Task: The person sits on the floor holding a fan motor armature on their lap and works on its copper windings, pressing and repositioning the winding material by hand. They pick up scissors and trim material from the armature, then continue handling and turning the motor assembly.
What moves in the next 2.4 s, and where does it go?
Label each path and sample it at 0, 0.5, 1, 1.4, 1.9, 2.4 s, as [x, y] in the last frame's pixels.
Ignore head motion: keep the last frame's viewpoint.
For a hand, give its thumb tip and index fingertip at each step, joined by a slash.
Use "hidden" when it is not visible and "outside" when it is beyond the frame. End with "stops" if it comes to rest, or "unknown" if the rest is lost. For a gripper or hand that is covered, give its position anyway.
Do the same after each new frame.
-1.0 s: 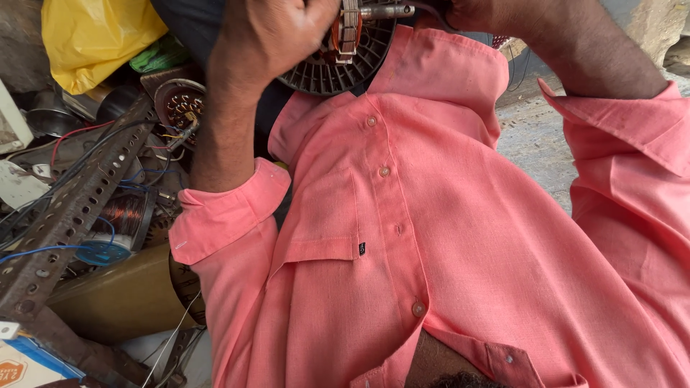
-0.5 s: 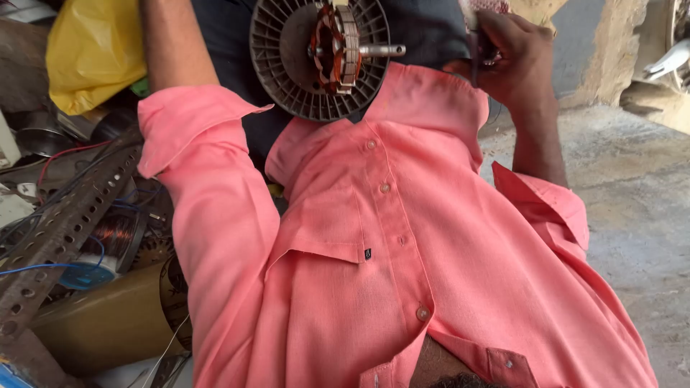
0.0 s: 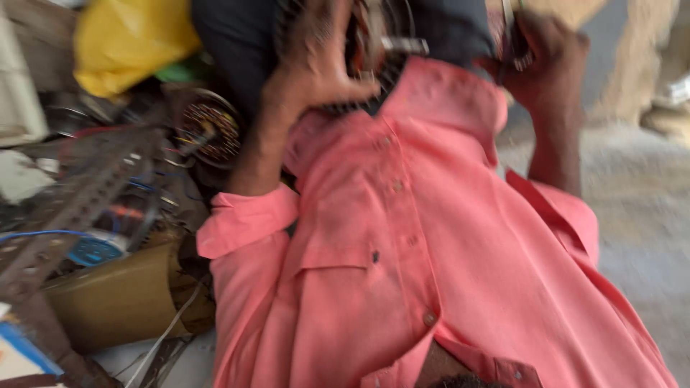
black-handled scissors: [508, 41] [449, 47] [407, 40] [411, 40] [423, 22] [511, 43]
left hand: [377, 84]/outside [374, 29]/outside [359, 12]/outside [363, 7]/outside unknown
right hand: [473, 64]/[514, 32] [454, 85]/[461, 37] [427, 82]/[402, 24] [423, 70]/[408, 26] [444, 59]/[435, 8] [476, 77]/[514, 36]

